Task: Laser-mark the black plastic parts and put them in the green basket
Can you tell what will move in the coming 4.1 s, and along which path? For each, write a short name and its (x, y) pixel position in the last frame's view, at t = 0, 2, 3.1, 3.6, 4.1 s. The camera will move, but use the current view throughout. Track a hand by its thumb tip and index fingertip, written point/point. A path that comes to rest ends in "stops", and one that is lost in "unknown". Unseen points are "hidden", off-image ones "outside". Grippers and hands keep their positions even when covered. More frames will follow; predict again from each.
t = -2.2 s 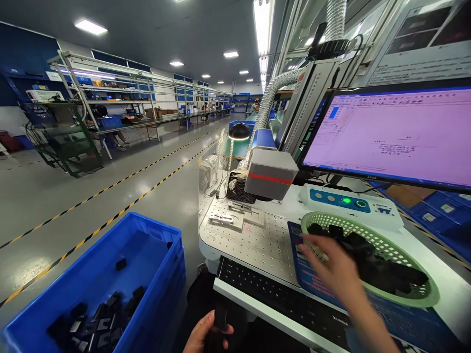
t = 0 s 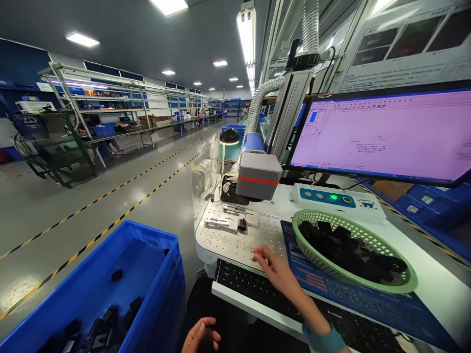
black plastic part: (242, 225) (324, 228) hidden hidden hidden
black plastic part: hidden (216, 323) (243, 225) stops
left hand: (202, 320)/(215, 322) (210, 322)/(218, 310) unknown
right hand: (257, 254)/(254, 254) (320, 223)/(330, 212) (246, 225)/(249, 226) (247, 226)/(245, 233) (258, 236)/(254, 229)

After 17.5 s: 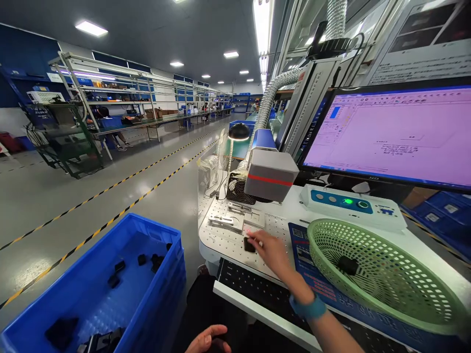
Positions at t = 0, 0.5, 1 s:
black plastic part: (249, 244) (248, 226) (247, 226)
right hand: (249, 242)/(243, 240) (253, 230)/(252, 222) (256, 240)/(252, 224)

